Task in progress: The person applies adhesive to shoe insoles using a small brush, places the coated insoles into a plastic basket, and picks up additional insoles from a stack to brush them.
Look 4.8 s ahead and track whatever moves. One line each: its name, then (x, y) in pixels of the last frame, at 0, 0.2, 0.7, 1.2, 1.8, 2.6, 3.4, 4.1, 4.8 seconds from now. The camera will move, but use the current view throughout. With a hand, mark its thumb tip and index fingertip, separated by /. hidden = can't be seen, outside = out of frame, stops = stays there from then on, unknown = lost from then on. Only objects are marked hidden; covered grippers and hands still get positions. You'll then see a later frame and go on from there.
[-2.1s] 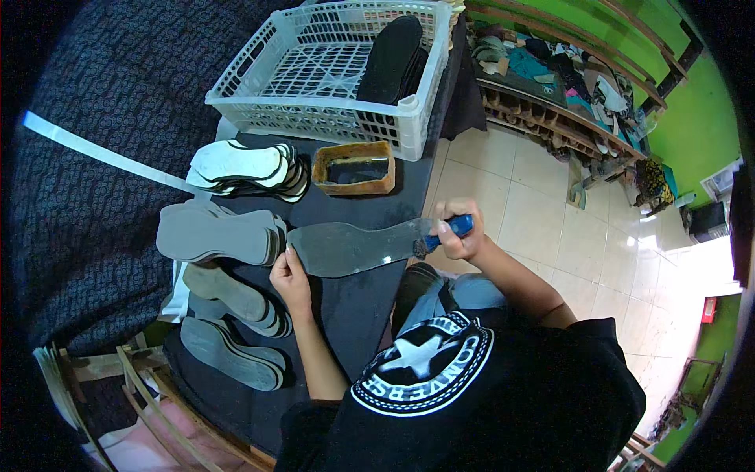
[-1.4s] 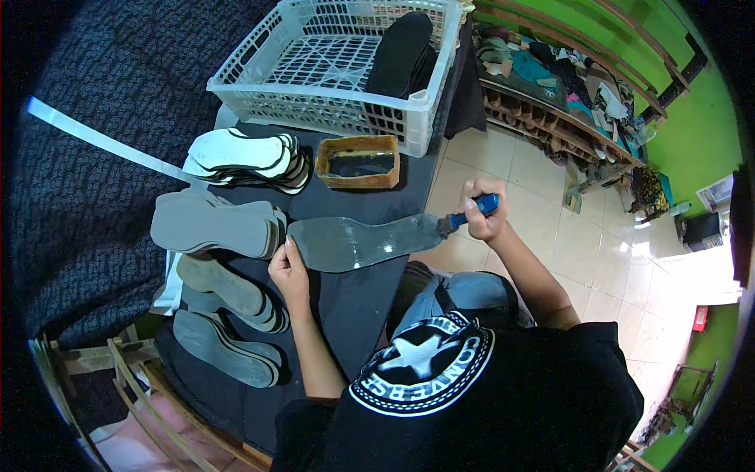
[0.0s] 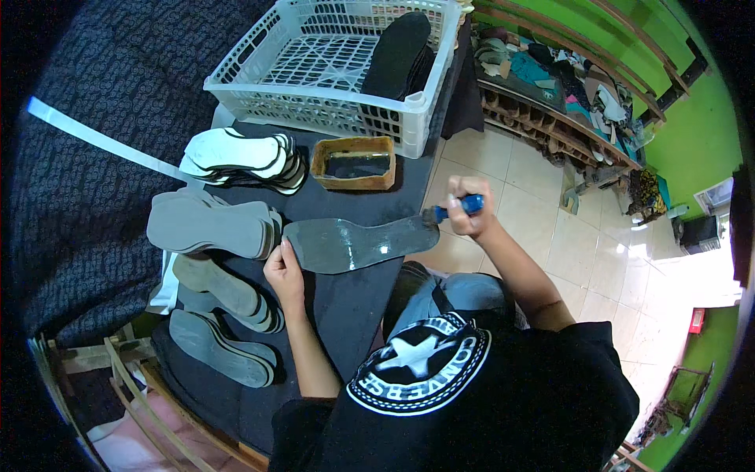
blue-handled glue brush: (453, 209) (463, 207) (455, 207) (454, 219) (442, 208) (442, 176) (383, 152) (379, 164) (365, 161)
dark grey insole: (361, 243) (360, 243) (361, 242) (363, 241) (363, 241) (364, 238) (336, 227) outside (305, 52)
left hand: (285, 242)/(294, 260) (285, 242)/(294, 260) (286, 241)/(294, 262) (286, 242)/(293, 263) (288, 244)/(298, 263) (288, 243)/(297, 262) (259, 212)/(260, 241) outside outside/(314, 3)
right hand: (449, 201)/(457, 192) (458, 197)/(466, 187) (453, 198)/(457, 187) (449, 208)/(453, 199) (436, 197)/(443, 188) (454, 169)/(469, 158) (387, 143)/(389, 133) (393, 148)/(393, 136) (367, 134)/(359, 125)

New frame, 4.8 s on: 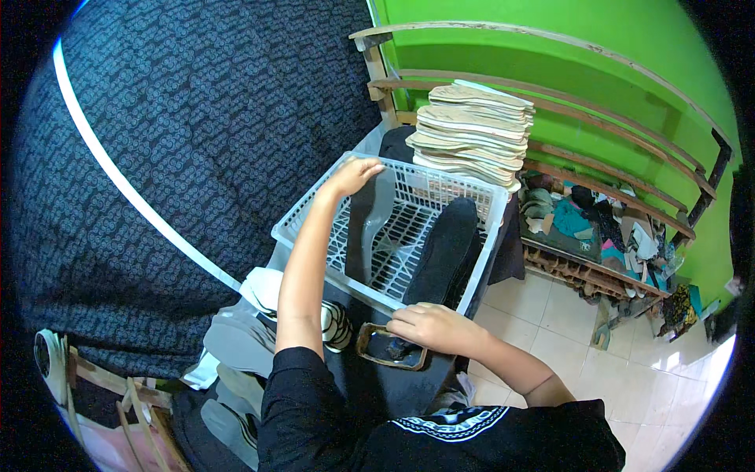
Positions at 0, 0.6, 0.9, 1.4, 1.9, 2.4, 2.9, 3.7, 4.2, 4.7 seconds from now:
blue-handled glue brush: (402, 347) (402, 349) (399, 348) (397, 349) (429, 335) stops
dark grey insole: (367, 218) (390, 234) (384, 237) (378, 241) stops
olive-stained grey insole: (241, 388) (241, 388) (241, 388) (241, 388) (241, 388) (241, 388) (247, 397) (267, 407) (360, 403) (385, 401)
left hand: (381, 169)/(378, 172) (404, 197)/(402, 198) (400, 199)/(398, 199) (353, 221)/(355, 211) (239, 402)/(232, 389) (218, 424)/(209, 419) (225, 421)/(212, 417) (225, 396)/(242, 384) (323, 369)/(329, 359) (341, 398)/(339, 386)
right hand: (406, 337)/(401, 329) (410, 338)/(398, 331) (409, 337)/(398, 330) (389, 344)/(389, 336) (312, 423)/(306, 416) (306, 447)/(299, 435) (277, 422)/(269, 395) (329, 444)/(319, 418) (397, 436)/(399, 411) (446, 346)/(457, 328)

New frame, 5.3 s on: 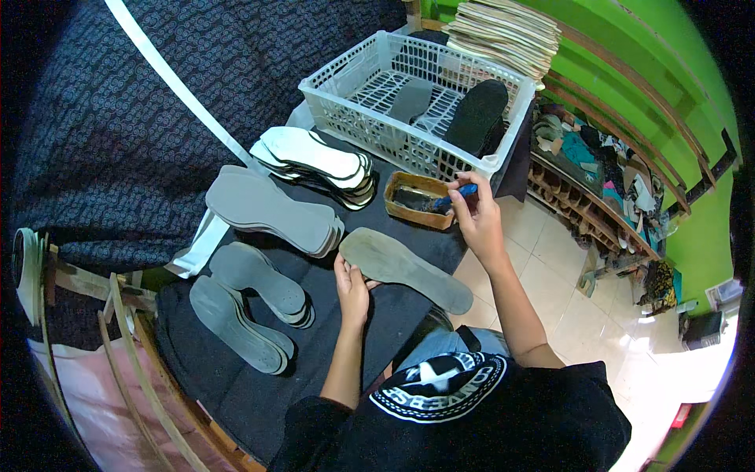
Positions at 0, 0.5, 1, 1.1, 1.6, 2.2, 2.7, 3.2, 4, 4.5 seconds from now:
blue-handled glue brush: (454, 197) (459, 195) (458, 195) (458, 194) (458, 200) (380, 265) (379, 269) (383, 270) (392, 260) (394, 266)
left hand: (355, 265)/(350, 249) (350, 265)/(343, 250) (342, 258)/(342, 250) (342, 258)/(342, 250) (338, 256)/(345, 253) (329, 254)/(340, 257) (330, 255)/(339, 259) (330, 255)/(340, 257) (336, 256)/(341, 254) (337, 257)/(340, 253)
right hand: (456, 195)/(464, 178) (469, 193)/(477, 185) (472, 193)/(481, 185) (473, 193)/(481, 185) (471, 209)/(484, 199) (384, 278)/(391, 260) (382, 280)/(385, 257) (387, 279)/(389, 262) (393, 273)/(407, 256) (391, 274)/(408, 257)

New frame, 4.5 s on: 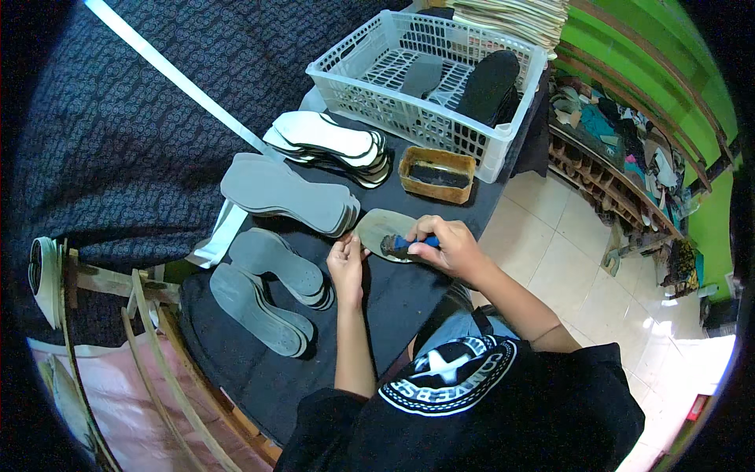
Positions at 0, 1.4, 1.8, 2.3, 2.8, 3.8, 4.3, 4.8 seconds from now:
blue-handled glue brush: (410, 243) (441, 231) (443, 227) (438, 225) (433, 225) (448, 218) (441, 217) (436, 223)
right hand: (407, 250)/(423, 232) (423, 227)/(440, 213) (429, 222)/(445, 211) (431, 213)/(449, 206) (420, 225)/(442, 210) (433, 214)/(452, 199) (430, 218)/(450, 203) (430, 220)/(446, 209)

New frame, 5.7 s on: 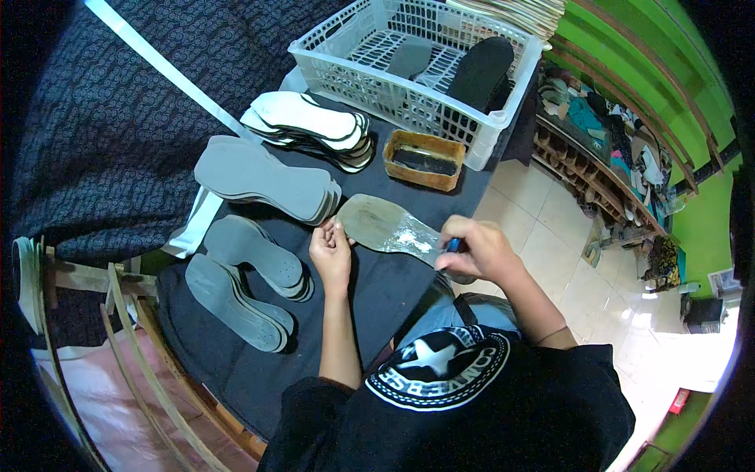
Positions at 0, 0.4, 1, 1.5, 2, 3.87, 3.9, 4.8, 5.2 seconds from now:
blue-handled glue brush: (452, 249) (460, 254) (468, 255) (465, 257) (454, 257) (458, 161) (460, 159) (493, 205) (448, 228)
right hand: (434, 266)/(449, 236) (451, 261)/(458, 246) (462, 252)/(464, 233) (458, 260)/(460, 243) (453, 265)/(455, 253) (464, 165)/(476, 148) (466, 165)/(478, 148) (515, 202)/(525, 187) (449, 231)/(445, 218)

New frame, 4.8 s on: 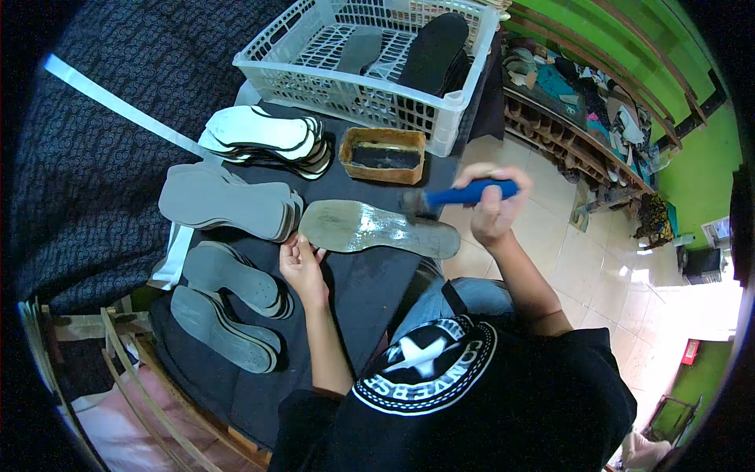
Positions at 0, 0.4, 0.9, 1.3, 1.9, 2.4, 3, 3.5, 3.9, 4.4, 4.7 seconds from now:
blue-handled glue brush: (460, 196) (414, 227) (468, 231) (420, 223) (424, 214) (453, 210) (386, 214) (465, 226) (426, 231) (494, 235) (459, 232)
right hand: (484, 189)/(494, 171) (415, 231)/(412, 216) (474, 224)/(476, 206) (418, 233)/(429, 202) (423, 215)/(444, 188) (442, 210)/(470, 182) (372, 233)/(382, 212) (450, 249)/(458, 228) (424, 255)/(428, 234) (492, 245)/(505, 227) (465, 242)/(479, 219)

